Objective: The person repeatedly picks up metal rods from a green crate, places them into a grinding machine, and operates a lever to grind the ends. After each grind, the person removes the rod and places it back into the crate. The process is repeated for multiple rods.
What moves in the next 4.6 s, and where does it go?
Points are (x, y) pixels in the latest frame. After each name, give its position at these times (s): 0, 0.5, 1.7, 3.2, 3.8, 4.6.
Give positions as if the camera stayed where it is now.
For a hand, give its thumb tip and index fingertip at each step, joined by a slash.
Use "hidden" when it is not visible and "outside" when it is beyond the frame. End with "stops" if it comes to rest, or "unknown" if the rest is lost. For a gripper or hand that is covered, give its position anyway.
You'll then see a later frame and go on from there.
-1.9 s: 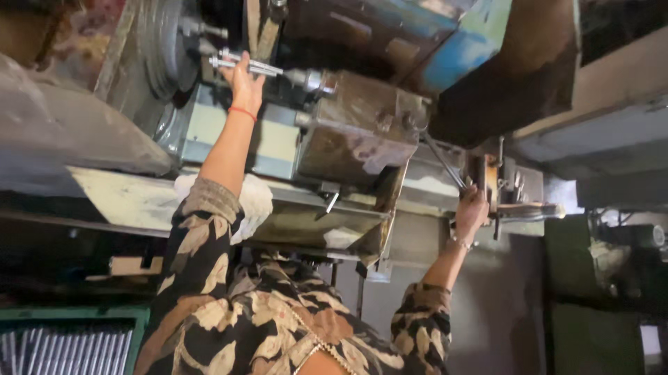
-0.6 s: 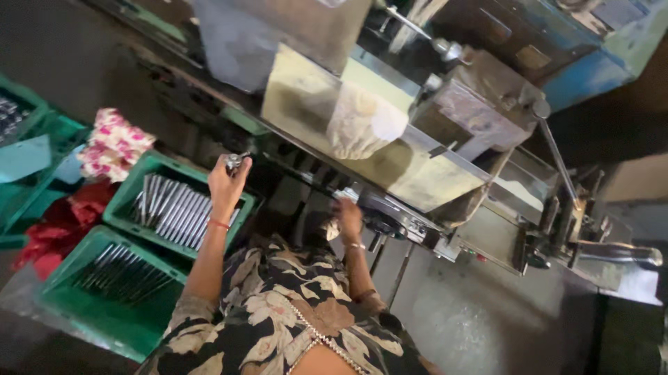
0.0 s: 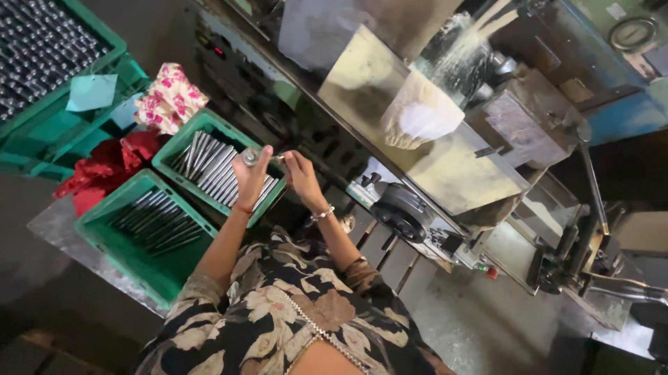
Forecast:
steel rod: hidden hidden hidden (309, 176) (309, 180) (325, 185)
metal ring clamp with screw handle: (252, 157) (240, 160) (357, 188) (320, 169) (317, 174) (329, 183)
left hand: (270, 149)/(261, 164) (254, 144)/(251, 162) (198, 231)/(188, 224) (321, 182)/(322, 162) (330, 185)/(323, 176) (348, 191)/(340, 188)
right hand: (287, 151)/(279, 161) (267, 155)/(263, 152) (363, 195)/(361, 192) (341, 185)/(338, 180) (344, 184)/(340, 193) (349, 204)/(349, 195)

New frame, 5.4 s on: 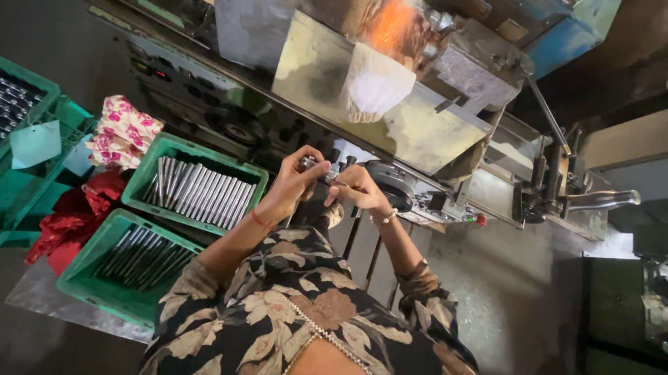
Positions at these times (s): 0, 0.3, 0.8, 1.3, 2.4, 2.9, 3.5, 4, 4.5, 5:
steel rod: (302, 175) (300, 181) (263, 214) (231, 203) (393, 44) (387, 44) (392, 41) (397, 39) (411, 16) (395, 17)
metal ring clamp with screw handle: (310, 162) (306, 172) (259, 180) (215, 180) hidden hidden hidden hidden outside (381, 3)
long metal tailstock lever: (549, 116) (549, 116) (549, 116) (549, 116) (536, 117) (531, 122) (532, 123) (536, 119) stops
left hand: (327, 164)/(320, 166) (324, 175)/(318, 177) (255, 173)/(253, 193) (210, 167)/(215, 180) outside/(391, 1) (401, 2)/(393, 4) (401, 3)/(397, 1) outside outside outside
right hand: (332, 191)/(329, 202) (329, 199)/(326, 209) (323, 205)/(334, 215) (365, 189)/(361, 201) (562, 136)/(562, 149) (559, 144)/(551, 158) (559, 146)/(550, 161) (563, 144)/(556, 160) stops

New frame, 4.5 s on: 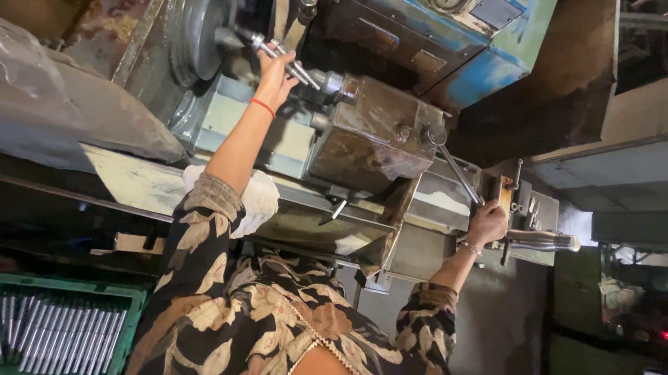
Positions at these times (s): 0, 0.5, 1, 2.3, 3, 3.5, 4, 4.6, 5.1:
steel rod: (284, 64) (263, 65) (256, 61) (159, 191) (48, 312) (31, 348) (20, 333) (27, 317) hidden
steel rod: (296, 67) (280, 66) (276, 61) (265, 70) hidden hidden hidden hidden hidden
metal ring clamp with screw handle: (274, 46) (257, 51) (250, 48) (236, 58) hidden hidden hidden hidden hidden
metal ring clamp with screw handle: (258, 41) (239, 54) (234, 53) (161, 187) (44, 311) (30, 345) (6, 339) (134, 272) (203, 288)
left hand: (297, 46)/(277, 33) (278, 50)/(257, 37) (271, 43)/(251, 34) (187, 187)/(185, 192) (64, 287)/(64, 312) (49, 320)/(40, 347) (21, 314)/(43, 317) (38, 321)/(31, 304) outside
right hand: (497, 196)/(492, 208) (498, 196)/(492, 207) (485, 206)/(480, 218) (383, 281)/(376, 282) (83, 297)/(92, 307) (60, 313)/(63, 320) (16, 335)/(18, 321) (161, 275)/(162, 268) (218, 293)/(222, 284)

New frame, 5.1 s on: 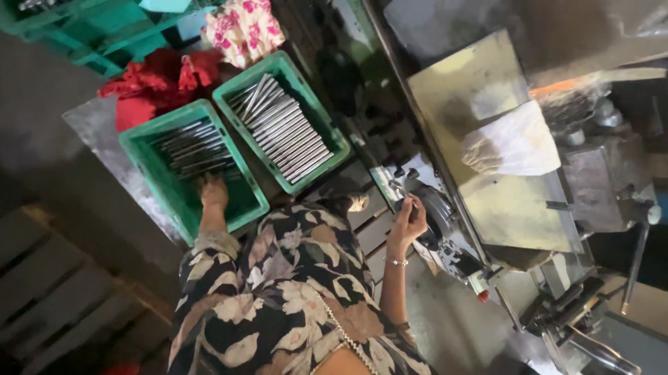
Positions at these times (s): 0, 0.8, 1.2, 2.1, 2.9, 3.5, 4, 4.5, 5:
steel rod: hidden hidden hidden (374, 168) (353, 188) (390, 197) (395, 202) (387, 215) (394, 205)
metal ring clamp with screw handle: (396, 186) (382, 187) (387, 192) (388, 163) (382, 167) (398, 193) (410, 195) (412, 205) (415, 198)
left hand: (224, 171)/(222, 157) (232, 182)/(231, 174) (231, 181)/(228, 180) (387, 173)/(390, 155) (396, 181)/(387, 178) (413, 213)/(406, 203) (420, 213)/(414, 208) (421, 217)/(414, 213) (423, 210)/(417, 205)
right hand: (408, 199)/(409, 195) (393, 201)/(393, 197) (398, 208)/(397, 203) (402, 187)/(403, 180) (392, 194)/(399, 195) (401, 221)/(411, 218) (406, 224)/(416, 227) (407, 247)/(410, 251) (405, 239)/(401, 244)

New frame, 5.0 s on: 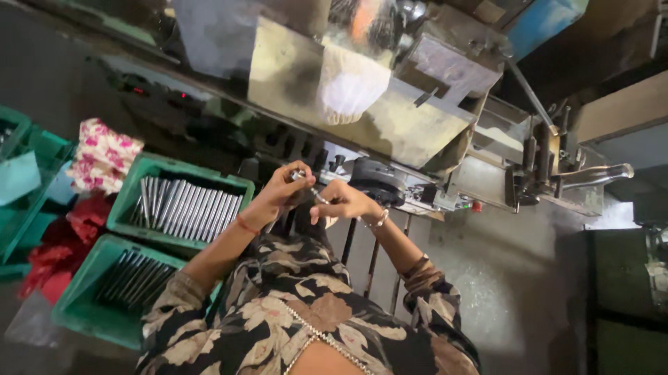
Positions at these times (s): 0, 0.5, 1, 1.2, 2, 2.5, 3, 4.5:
steel rod: hidden hidden hidden hidden (366, 0) (367, 9) (375, 0) outside
steel rod: (288, 193) (303, 141) (372, 32) (371, 29) (368, 30) (369, 30) (383, 3) hidden
metal ring clamp with screw handle: (297, 175) (315, 105) hidden hidden hidden hidden outside hidden
left hand: (312, 178)/(306, 179) (328, 105)/(320, 109) outside outside outside outside outside outside
right hand: (314, 211)/(319, 216) (401, 142)/(400, 139) (548, 106)/(550, 119) (549, 111)/(542, 126) (551, 124)/(540, 140) (552, 125)/(543, 139) (556, 121)/(547, 135) (480, 196)/(467, 208)

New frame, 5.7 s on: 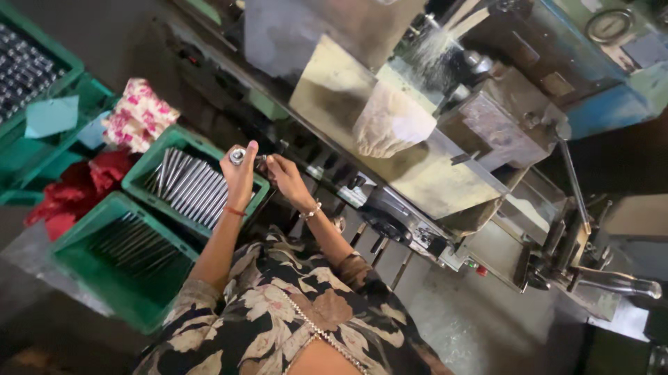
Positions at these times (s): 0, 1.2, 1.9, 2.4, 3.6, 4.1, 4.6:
steel rod: (237, 158) (226, 179) hidden hidden hidden hidden hidden
steel rod: hidden hidden hidden hidden (280, 193) (272, 204) (290, 207)
metal ring clamp with screw handle: (239, 155) (214, 149) (308, 186) (318, 196) (291, 185) (290, 181) (298, 199)
left hand: (253, 143)/(246, 162) (231, 175)/(228, 174) (169, 219)/(171, 224) (186, 263)/(182, 277) (297, 201)/(289, 181) (306, 191)/(298, 188) (316, 208)/(308, 203)
right hand: (271, 152)/(264, 165) (237, 150)/(235, 144) (323, 200)/(324, 194) (332, 209)/(333, 204) (319, 199)/(311, 199) (320, 200)/(320, 204) (322, 218)/(328, 213)

